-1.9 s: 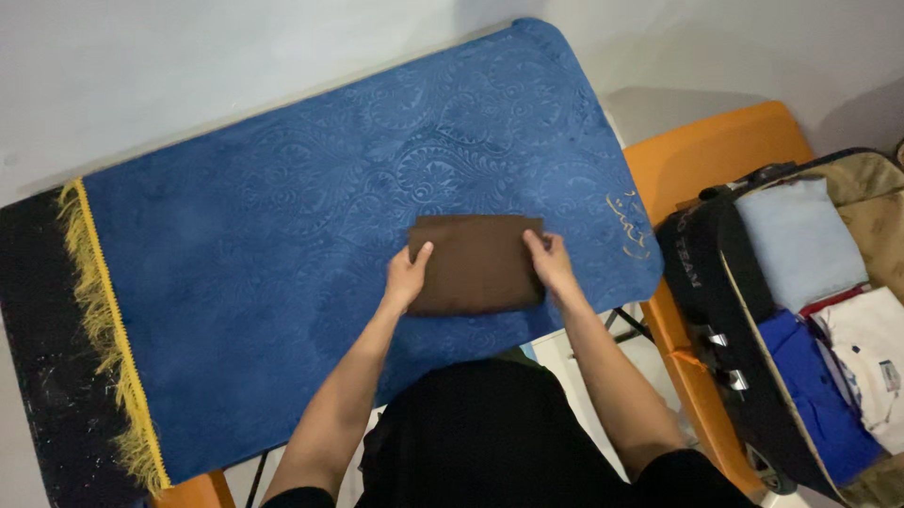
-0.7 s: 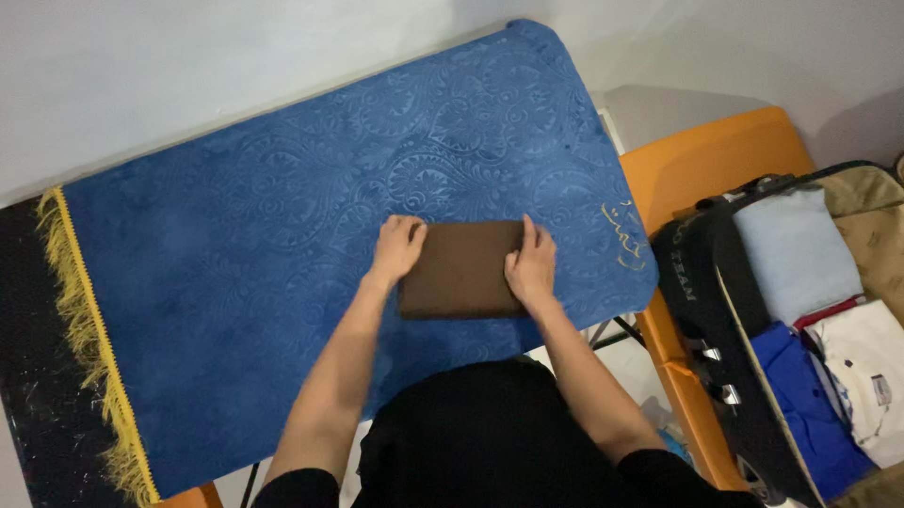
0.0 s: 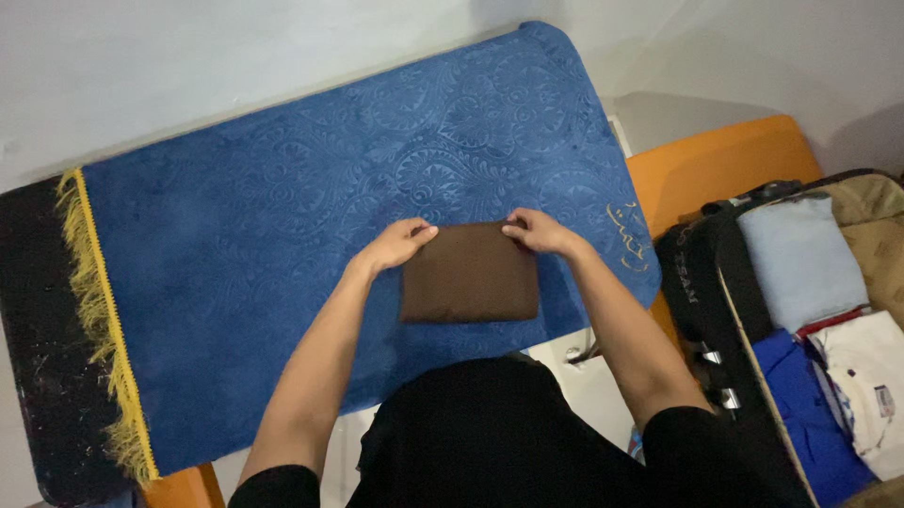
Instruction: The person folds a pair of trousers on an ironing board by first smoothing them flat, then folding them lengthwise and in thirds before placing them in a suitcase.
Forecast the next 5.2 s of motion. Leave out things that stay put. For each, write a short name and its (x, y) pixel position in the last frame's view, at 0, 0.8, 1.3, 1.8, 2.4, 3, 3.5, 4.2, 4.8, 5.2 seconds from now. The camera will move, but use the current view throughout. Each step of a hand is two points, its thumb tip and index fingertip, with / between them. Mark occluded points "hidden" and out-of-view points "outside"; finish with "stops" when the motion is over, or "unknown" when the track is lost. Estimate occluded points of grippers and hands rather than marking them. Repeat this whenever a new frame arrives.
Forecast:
folded brown trousers: (469, 272) (470, 273) (477, 271) (476, 270) (479, 274) (482, 249) (480, 245) (487, 246) (481, 250) (480, 253)
left hand: (435, 231)/(434, 234) (457, 231)/(444, 231) (457, 229)/(445, 234) (457, 229)/(446, 235) (456, 235)/(445, 238) (440, 252)/(439, 261) (443, 252)/(436, 261) (436, 200)/(424, 218) stops
right hand: (503, 232)/(510, 233) (485, 244)/(491, 215) (468, 285)/(470, 246) (490, 255)/(502, 217) (513, 252)/(534, 227) (471, 201)/(479, 175) (496, 277)/(506, 242) (500, 277)/(509, 239) (467, 226)/(467, 189) (471, 223)/(488, 179)

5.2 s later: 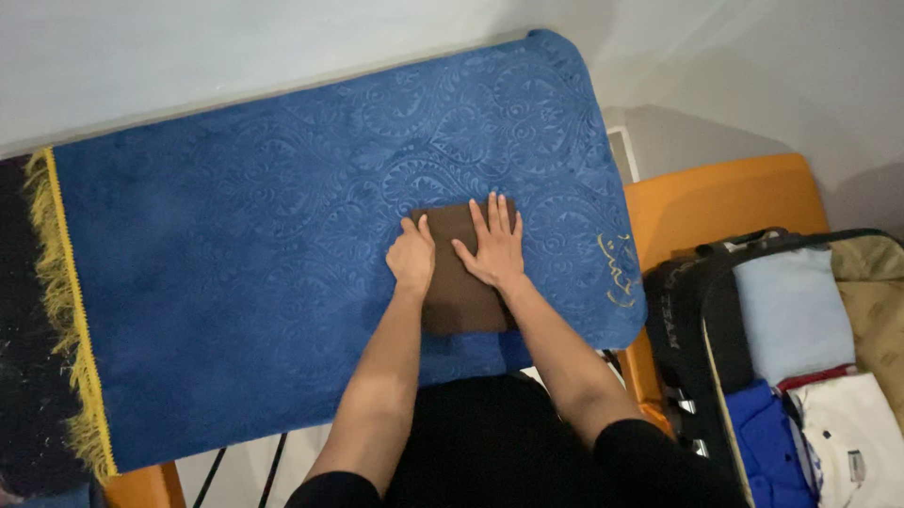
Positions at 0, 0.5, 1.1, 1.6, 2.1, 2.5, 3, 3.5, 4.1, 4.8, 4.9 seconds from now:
folded brown trousers: (462, 271) (464, 265) (468, 268) (477, 275) (479, 299) (515, 306) (540, 290) (540, 291) (543, 319) (549, 365) (544, 375)
left hand: (423, 217)/(409, 231) (420, 217)/(405, 231) (447, 284)/(428, 285) (456, 318)/(445, 311) (417, 270)/(416, 273) (461, 267)/(445, 266) (481, 293)/(477, 286) (482, 294)/(487, 297) (501, 362)/(510, 356) (489, 265)/(520, 306) (523, 289)/(529, 317)
right hand: (455, 241)/(475, 198) (477, 292)/(492, 253) (490, 296)/(504, 257) (453, 235)/(459, 203) (516, 267)/(522, 253) (560, 280)/(564, 274) (560, 242)/(570, 224) (599, 317)/(619, 312) (567, 376)/(548, 356) (599, 418)/(599, 395) (605, 427)/(607, 402)

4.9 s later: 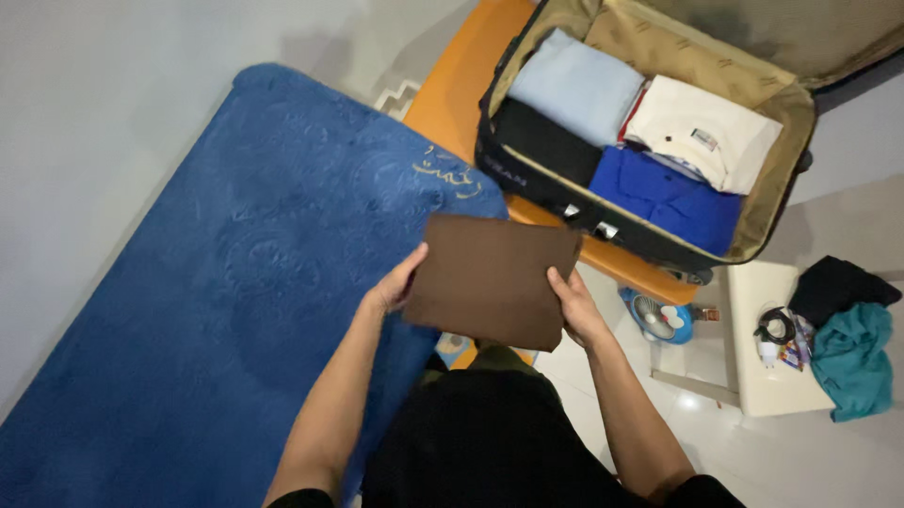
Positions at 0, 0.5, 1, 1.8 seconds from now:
folded brown trousers: (490, 281) (558, 165) (572, 110) (537, 160)
left hand: (417, 242)/(447, 257) (481, 165)/(499, 133) (505, 114)/(514, 75) (483, 148)/(498, 103)
right hand: (552, 268)/(546, 253) (608, 199)/(630, 156) (613, 148)/(638, 112) (569, 175)/(565, 170)

